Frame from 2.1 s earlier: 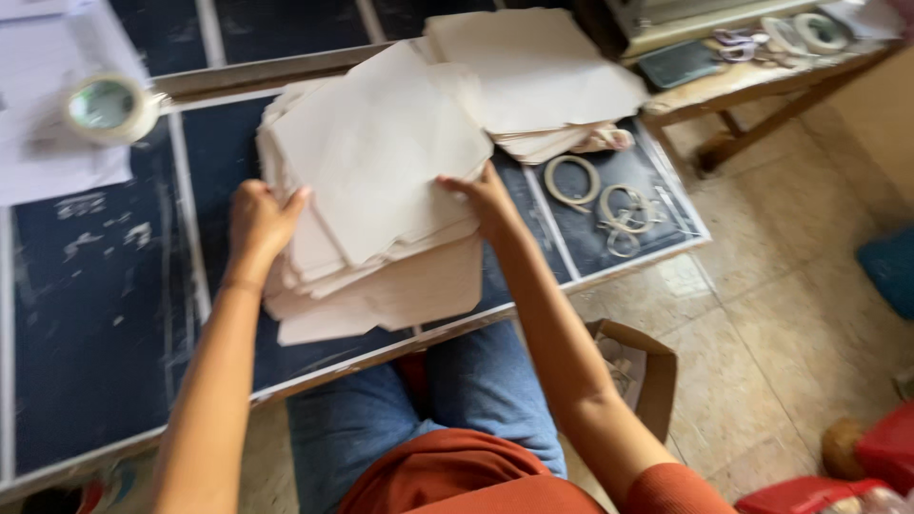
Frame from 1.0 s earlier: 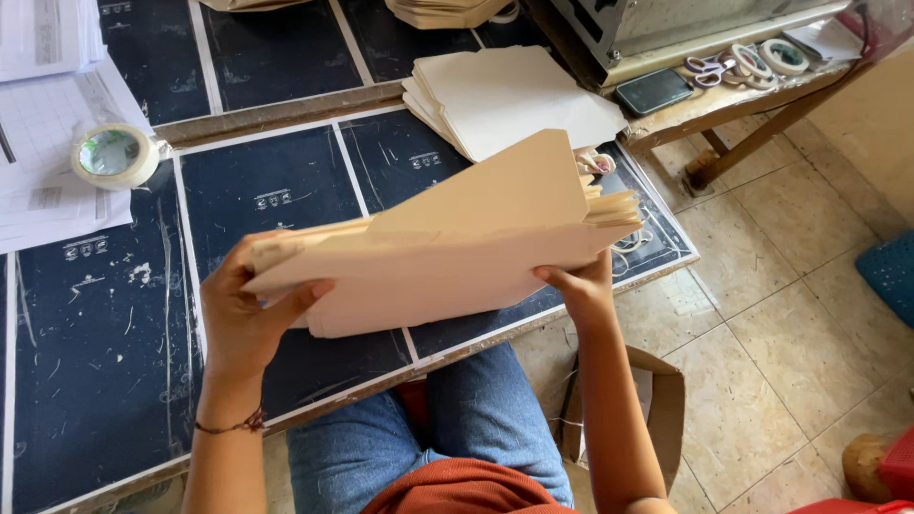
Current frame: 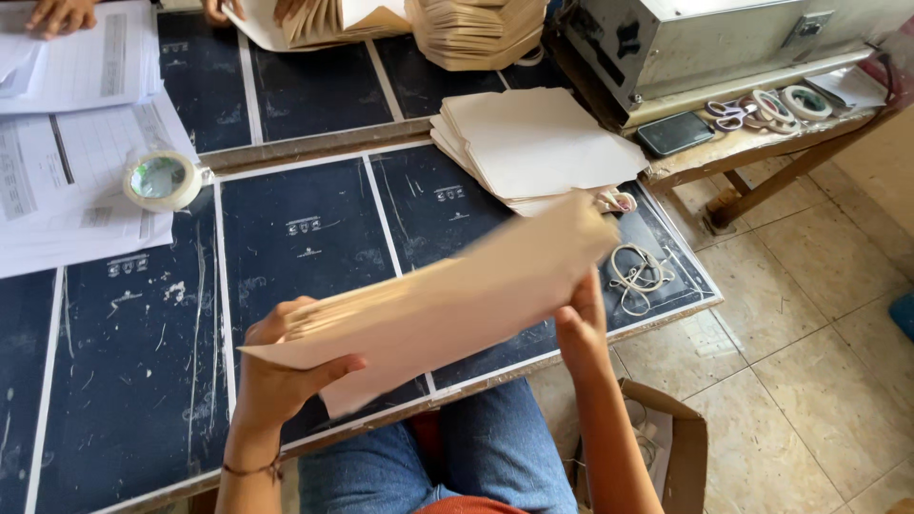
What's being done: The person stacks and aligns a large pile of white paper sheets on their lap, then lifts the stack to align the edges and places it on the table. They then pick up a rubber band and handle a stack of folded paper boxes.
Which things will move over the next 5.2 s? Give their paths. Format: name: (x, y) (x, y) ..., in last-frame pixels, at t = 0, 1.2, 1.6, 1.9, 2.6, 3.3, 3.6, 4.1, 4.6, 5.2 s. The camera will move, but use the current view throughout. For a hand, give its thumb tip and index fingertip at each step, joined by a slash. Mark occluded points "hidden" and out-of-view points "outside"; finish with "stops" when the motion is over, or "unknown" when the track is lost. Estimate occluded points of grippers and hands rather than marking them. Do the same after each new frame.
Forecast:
stack of flat white die-cut paper sheets: (436, 307) (438, 309) (422, 298) (373, 318) (409, 320) (443, 332) (434, 340) (469, 316) (470, 299) (461, 281)
left hand: (363, 365)/(327, 317) (347, 342)/(275, 259) (355, 327)/(276, 256) (328, 350)/(299, 288) (332, 367)/(271, 296) (337, 368)/(264, 294) (385, 387)/(305, 326) (398, 361)/(319, 278) (382, 319)/(327, 284) (383, 309)/(309, 233)
right hand: (561, 310)/(578, 244) (560, 314)/(570, 264) (535, 342)/(620, 239) (347, 317)/(364, 251) (545, 309)/(564, 234) (291, 362)/(327, 306) (435, 339)/(503, 276) (656, 306)/(613, 224) (531, 303)/(581, 269) (574, 285)/(596, 242)

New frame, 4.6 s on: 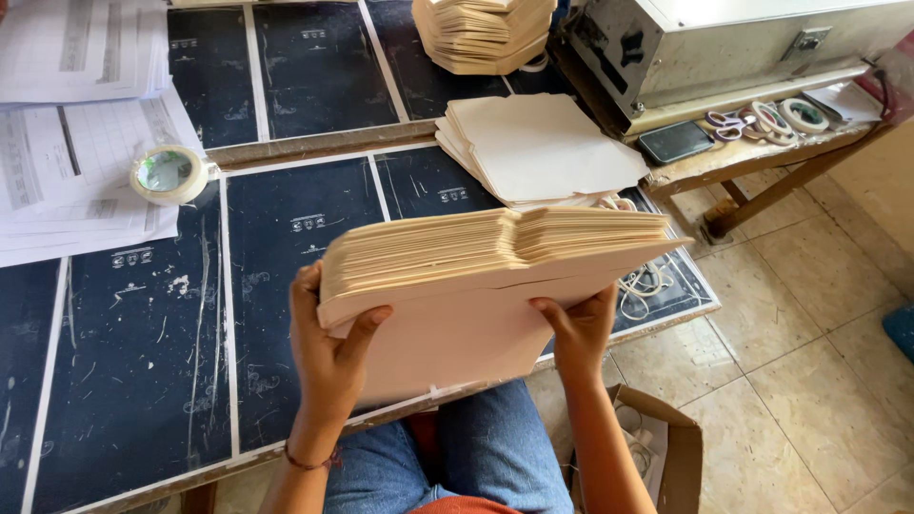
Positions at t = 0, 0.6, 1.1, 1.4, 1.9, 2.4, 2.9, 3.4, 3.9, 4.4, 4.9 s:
stack of flat white die-cut paper sheets: (478, 293) (468, 277) (475, 312) (402, 269) (507, 72) (538, 155) (531, 155) stops
thin white tape ring: (641, 278) (641, 278) (641, 278) (641, 278) (641, 278) (643, 269) (604, 274) (515, 264) (536, 294) (503, 312) (466, 298)
tangle of thin white strips: (636, 298) (636, 298) (636, 298) (636, 298) (636, 298) (638, 289) (636, 276) (514, 281) (535, 356) (536, 436) (492, 374)
left hand: (393, 310)/(339, 275) (394, 300)/(324, 224) (373, 342)/(335, 282) (311, 314)/(258, 282) (441, 71)/(444, 70) (504, 160)/(476, 184) (583, 283)/(571, 278) (487, 268)/(478, 259) (519, 353)/(513, 317) (522, 325)/(545, 319) (522, 312)/(519, 308)
right hand: (536, 300)/(586, 268) (578, 283)/(601, 242) (523, 324)/(522, 304) (523, 271)/(542, 231) (811, 187)/(816, 166) (623, 291)/(637, 281) (588, 307)/(591, 303) (626, 322)/(619, 295) (553, 305)/(553, 301) (528, 337)/(519, 327) (541, 320)/(512, 317)

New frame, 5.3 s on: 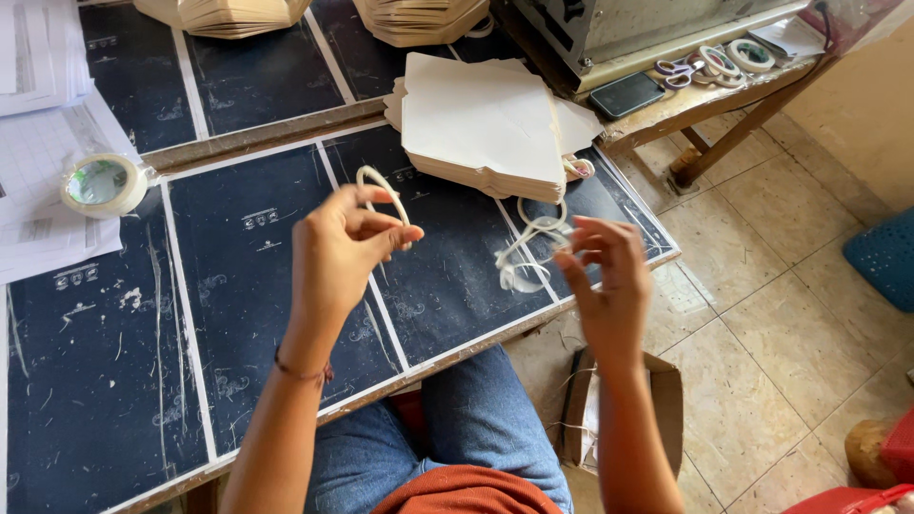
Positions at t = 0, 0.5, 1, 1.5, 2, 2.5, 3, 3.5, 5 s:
thin white tape ring: (383, 201) (614, 222) (574, 239) (557, 235) (557, 235) (557, 235) (553, 239) stops
tangle of thin white strips: (528, 254) (659, 300) (627, 306) (607, 310) (591, 318) (575, 327) (565, 318) (551, 305) (642, 376)
tall stack of folded cream paper boxes: (421, 19) (421, 19) (421, 19) (421, 19) (421, 19) (421, 19) (421, 19) (421, 19) (250, 143)
left hand: (426, 230)/(400, 206) (586, 239)/(588, 234) (559, 268)/(537, 247) (537, 260)/(524, 226) (541, 263)/(519, 219) (460, 221)/(451, 203) (524, 228)/(548, 209) (550, 332)/(580, 244) (289, 165)/(264, 147)
right hand: (558, 250)/(577, 222) (685, 307)/(690, 292) (560, 262)/(559, 250) (556, 255)/(559, 259) (557, 258)/(537, 245) (557, 259)/(538, 241) (557, 271)/(554, 222) (588, 334)/(629, 221) (672, 389)/(679, 369)

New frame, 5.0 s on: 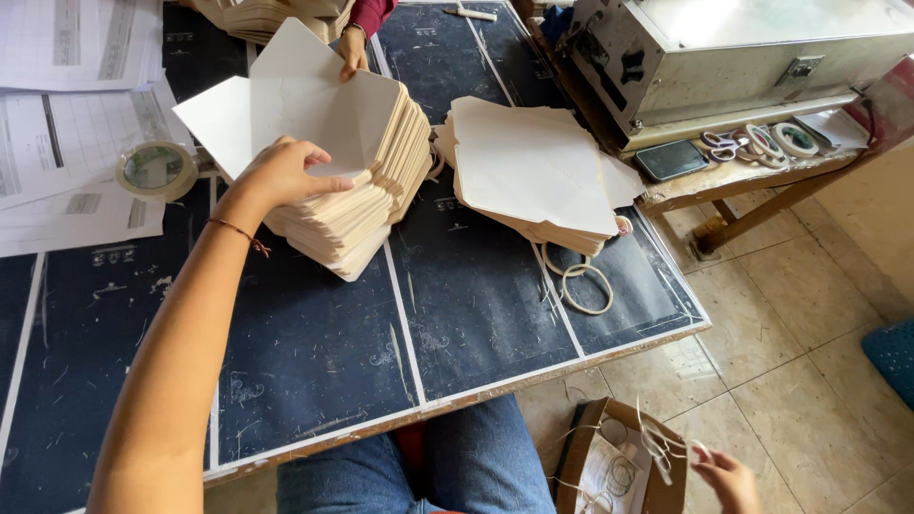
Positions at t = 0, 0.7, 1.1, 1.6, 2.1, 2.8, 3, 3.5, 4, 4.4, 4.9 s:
tangle of thin white strips: (657, 445) (609, 461) (593, 441) hidden hidden hidden hidden hidden hidden hidden hidden
tall stack of folded cream paper boxes: (326, 160) (287, 190) (296, 242) stops
small stack of folded printed paper boxes: (307, 121) (274, 156) (279, 140) (296, 157) (327, 293) outside (436, 513) (399, 448) (400, 461) (396, 466) (398, 470)
left hand: (352, 183)/(328, 162) (327, 259)/(306, 211) (318, 213)/(309, 191) (231, 85)/(233, 85) (327, 363)/(298, 337) outside outside/(379, 510) (409, 455)/(370, 382) outside outside outside
right hand: (688, 465)/(697, 445) (598, 473)/(609, 460) (603, 449)/(610, 429) (351, 175)/(356, 66) (378, 351)/(375, 342) outside outside/(515, 496) (426, 439)/(409, 373) (433, 441)/(417, 400) (439, 439)/(419, 407) (466, 510)/(457, 453)

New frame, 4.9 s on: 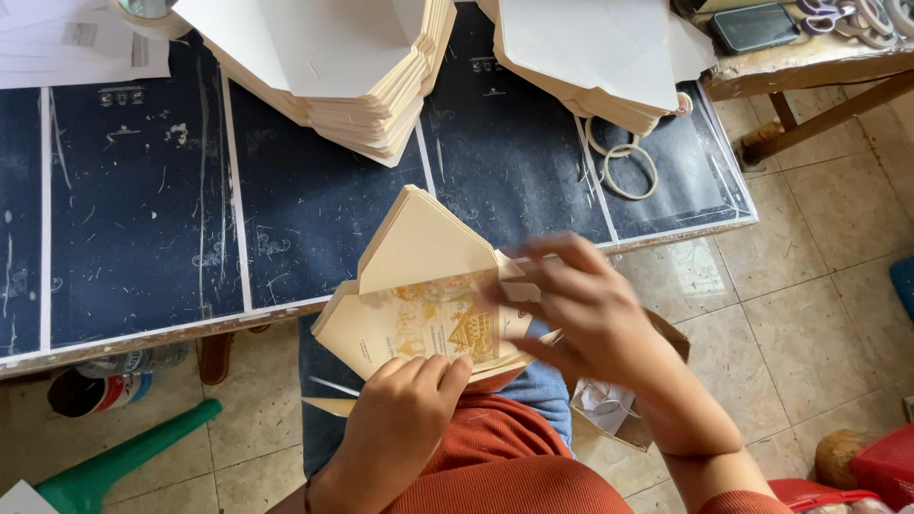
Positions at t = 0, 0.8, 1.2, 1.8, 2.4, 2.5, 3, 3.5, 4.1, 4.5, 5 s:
small stack of folded printed paper boxes: (426, 314) (416, 318) (418, 318) (427, 325) (422, 321) (426, 322) (429, 329) (427, 330) stops
left hand: (449, 376)/(460, 366) (471, 379)/(439, 327) (451, 373)/(504, 344) (448, 377)/(466, 341) (470, 383)/(484, 353) (457, 383)/(476, 342) (472, 389)/(462, 388) (462, 382)/(517, 357) (470, 384)/(465, 384) (477, 388)/(467, 366) (468, 392)/(475, 369)
right hand: (498, 345)/(491, 293) (493, 360)/(451, 316) (493, 310)/(452, 274) (485, 285)/(500, 301) (459, 304)/(435, 232) (463, 299)/(440, 237) (471, 335)/(457, 317) (483, 304)/(446, 243) (467, 341)/(450, 319) (478, 335)/(470, 320) (460, 322)/(448, 299)

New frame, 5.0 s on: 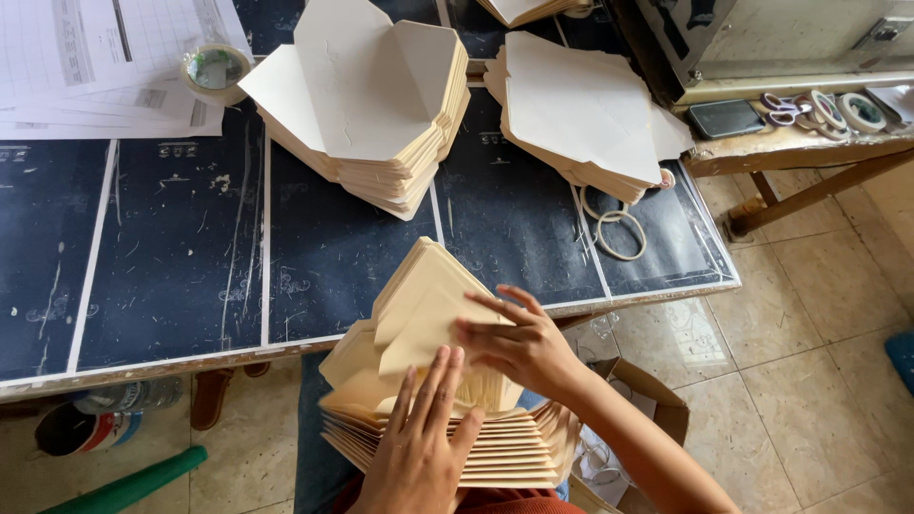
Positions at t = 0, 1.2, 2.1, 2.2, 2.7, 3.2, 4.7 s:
left hand: (471, 429)/(479, 407) (452, 451)/(470, 413) (450, 464)/(472, 430) (462, 459)/(470, 430) (451, 470)/(471, 408) (461, 437)/(521, 395) (463, 431)/(476, 406)
right hand: (467, 363)/(457, 339) (470, 336)/(459, 293) (470, 345)/(461, 314) (475, 378)/(463, 360) (497, 369)/(478, 371) (474, 337)/(457, 293) (502, 360)/(466, 337)

